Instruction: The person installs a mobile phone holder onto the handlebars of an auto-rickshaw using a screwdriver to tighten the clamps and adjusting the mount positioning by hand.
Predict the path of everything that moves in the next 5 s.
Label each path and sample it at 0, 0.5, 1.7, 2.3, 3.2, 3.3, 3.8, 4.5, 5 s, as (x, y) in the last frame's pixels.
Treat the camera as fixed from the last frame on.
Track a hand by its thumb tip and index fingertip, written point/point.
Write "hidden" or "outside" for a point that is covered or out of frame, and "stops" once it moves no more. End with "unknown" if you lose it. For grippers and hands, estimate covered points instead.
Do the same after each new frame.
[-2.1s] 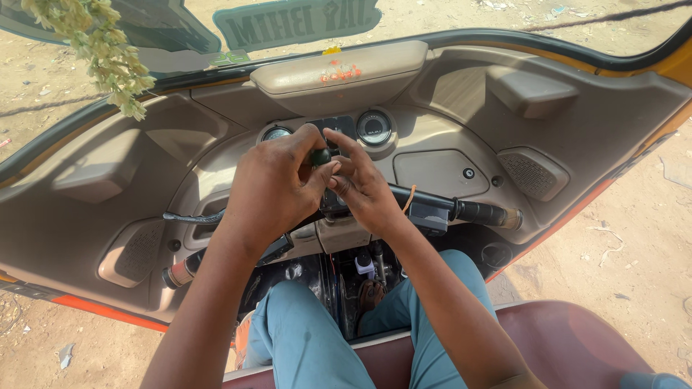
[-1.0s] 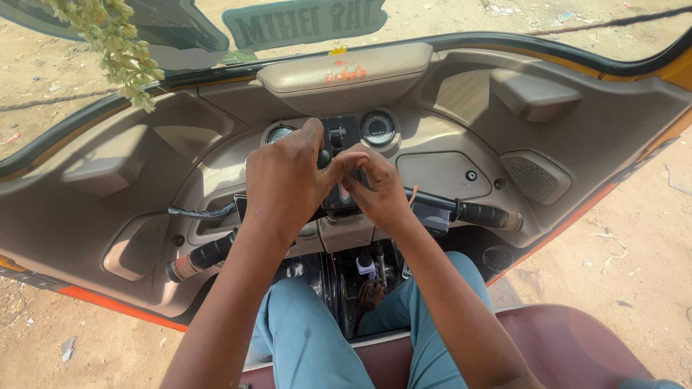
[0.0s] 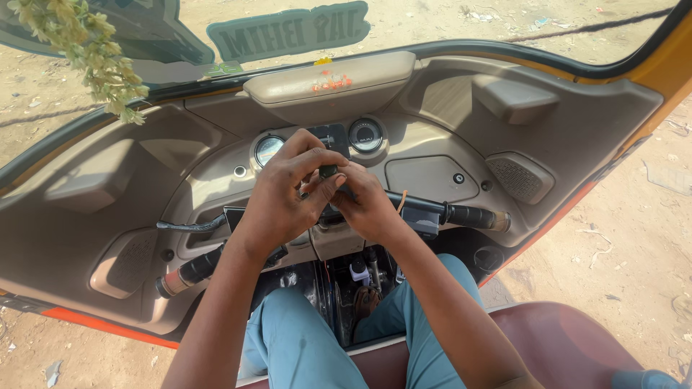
green-handled screwdriver: (328, 173) hidden (318, 162) (315, 165) (313, 164) (315, 164) (309, 160) (326, 151) (318, 153)
left hand: (342, 183)/(336, 160) (341, 185)/(341, 167) (344, 176)/(311, 154) (336, 171)/(313, 149) (336, 169)/(325, 154) (341, 173)/(321, 155) (334, 170)/(317, 154) (347, 163)/(320, 141) (344, 162)/(316, 147)
right hand: (317, 193)/(316, 171) (320, 196)/(319, 164) (312, 182)/(309, 161) (321, 181)/(312, 159) (315, 190)/(312, 163) (312, 195)/(315, 153) (320, 187)/(321, 154) (321, 176)/(321, 146) (317, 172)/(320, 146)

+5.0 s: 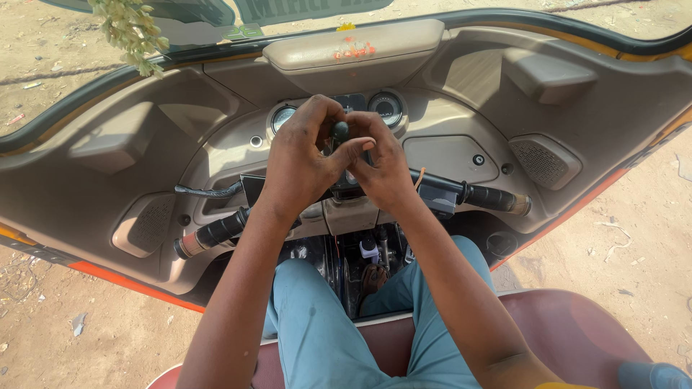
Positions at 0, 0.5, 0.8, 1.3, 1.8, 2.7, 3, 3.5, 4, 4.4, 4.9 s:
green-handled screwdriver: (341, 133) (344, 122) (339, 122) (341, 145) (352, 146) (408, 172) (389, 181) (389, 181) (397, 211) (405, 203) (378, 208)
left hand: (368, 143)/(339, 126) (357, 136)/(330, 124) (344, 131)/(340, 110) (362, 145)/(329, 146) (312, 190)/(313, 176) (338, 194)/(333, 191) (336, 198)/(337, 191) (342, 196)/(339, 190) (342, 199)/(340, 188) stops
right hand: (337, 153)/(342, 126) (341, 147)/(345, 115) (337, 160)/(337, 126) (340, 167)/(340, 139) (351, 155)/(350, 124) (392, 174)/(395, 170) (372, 184)/(380, 178) (367, 181)/(376, 181) (380, 194)/(382, 184) (386, 198)/(387, 189) (366, 207)/(366, 186)

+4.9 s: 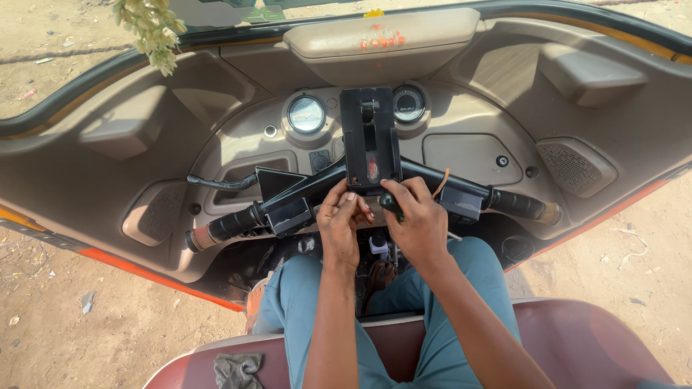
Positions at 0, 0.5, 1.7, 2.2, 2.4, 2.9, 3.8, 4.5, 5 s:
green-handled screwdriver: (396, 209) (378, 194) (382, 165) (380, 144) (379, 143) (384, 153) (371, 171) (365, 178) (366, 178)
black phone holder: (370, 138) (370, 143) (364, 134) (371, 133) (369, 132) (373, 128) (373, 128) (367, 123) (370, 122)
right hand: (383, 206)/(385, 184) (380, 198)/(376, 181) (369, 175)/(340, 172) (360, 165)/(351, 162) (361, 167)/(350, 163) (366, 169)/(357, 164) (365, 175)/(350, 167) (366, 180)/(351, 169) (361, 179)/(351, 167)

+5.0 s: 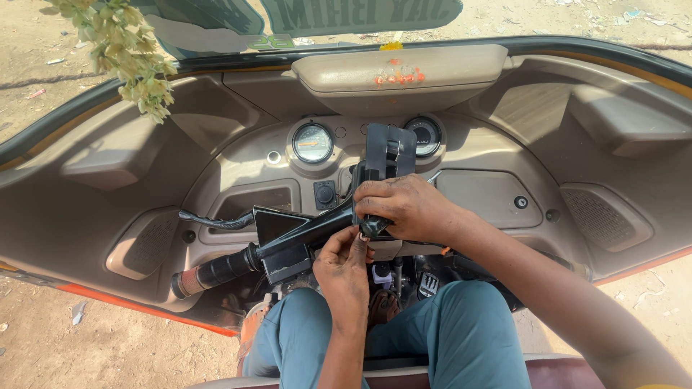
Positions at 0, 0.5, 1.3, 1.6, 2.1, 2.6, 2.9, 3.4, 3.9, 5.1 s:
green-handled screwdriver: (378, 223) (379, 220) (381, 216) (378, 216) (372, 223) (419, 228) (437, 246) (426, 241) (398, 250) (437, 221)
black phone holder: (387, 169) (384, 171) (385, 169) (383, 169) (383, 173) (384, 183) (386, 183) stops
left hand: (364, 235)/(364, 228) (360, 238)/(365, 230) (359, 240)/(362, 221) (360, 234)/(366, 224) (371, 238)/(365, 220) (353, 242)/(366, 222) (359, 236)/(365, 221) (364, 233)/(367, 227) (365, 234)/(365, 225) (375, 209)/(359, 203)
right hand: (373, 222)/(363, 212) (375, 221)/(362, 213) (378, 222)/(361, 214) (373, 225)/(359, 214) (373, 232)/(357, 216) (401, 230)/(392, 206) (416, 242)/(413, 223) (402, 243)/(393, 230) (388, 258)/(374, 224) (416, 224)/(420, 206)

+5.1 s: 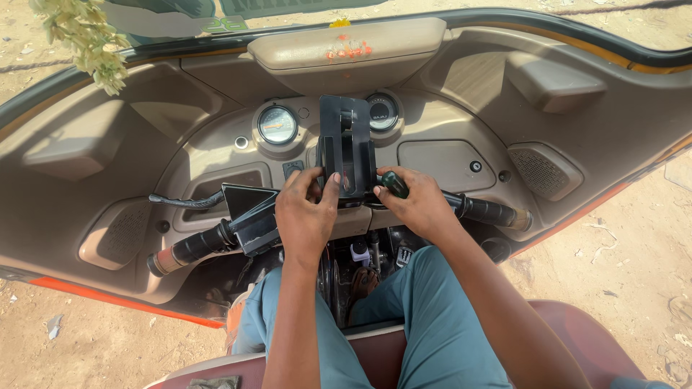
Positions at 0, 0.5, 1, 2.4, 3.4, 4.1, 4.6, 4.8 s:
green-handled screwdriver: (397, 186) (397, 183) (451, 172) (415, 181) (394, 154) (375, 145) (360, 143) (369, 151)
black phone holder: (346, 149) (336, 155) (340, 155) (345, 156) (343, 155) (338, 128) stops
left hand: (337, 178)/(323, 175) (325, 188)/(324, 194) (327, 191)/(322, 194) (332, 195)/(331, 208) (330, 192)/(330, 207) (328, 148)/(328, 129) (366, 155)/(355, 133) (377, 164)/(357, 150)
right hand: (376, 190)/(381, 174) (375, 187)/(372, 176) (504, 148)/(445, 171) (495, 186)/(427, 170) (427, 110)/(396, 146) (385, 126)/(355, 119) (343, 150)/(372, 131) (345, 151)/(376, 146)

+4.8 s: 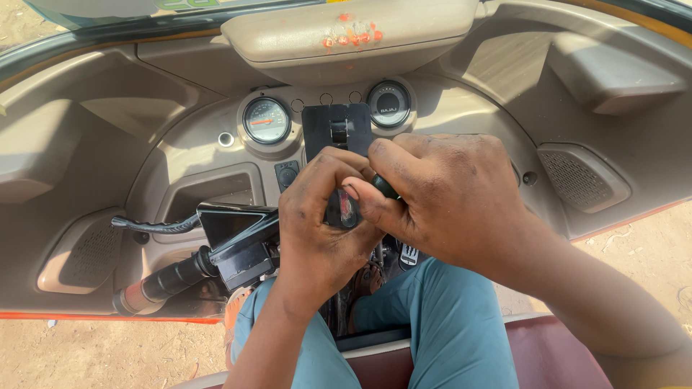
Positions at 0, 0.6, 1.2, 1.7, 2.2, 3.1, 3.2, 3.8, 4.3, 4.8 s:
green-handled screwdriver: (384, 187) (429, 192) (446, 202) (433, 210) (422, 203) (415, 213) (409, 214) (406, 233) (390, 221) (405, 210)
black phone holder: (339, 157) (353, 168) (348, 174) (351, 169) (357, 175) (353, 177) (357, 174) (352, 192) (351, 176) (351, 174)
left hand: (394, 203)/(368, 184) (353, 177)/(340, 111) (343, 126)/(330, 125) (346, 120)/(334, 116) (351, 126)/(338, 119) (350, 124)/(335, 120) (349, 122)/(335, 115) (343, 121)/(330, 109) (350, 114)/(333, 114) (352, 113)/(334, 110)
right hand: (351, 189)/(395, 179) (456, 157)/(429, 173) (562, 143)/(523, 152) (541, 184)/(509, 185) (484, 148)/(461, 161) (495, 173)/(462, 208) (453, 176)/(431, 212) (408, 155)/(392, 200) (391, 144)/(389, 186) (415, 159)/(412, 203)

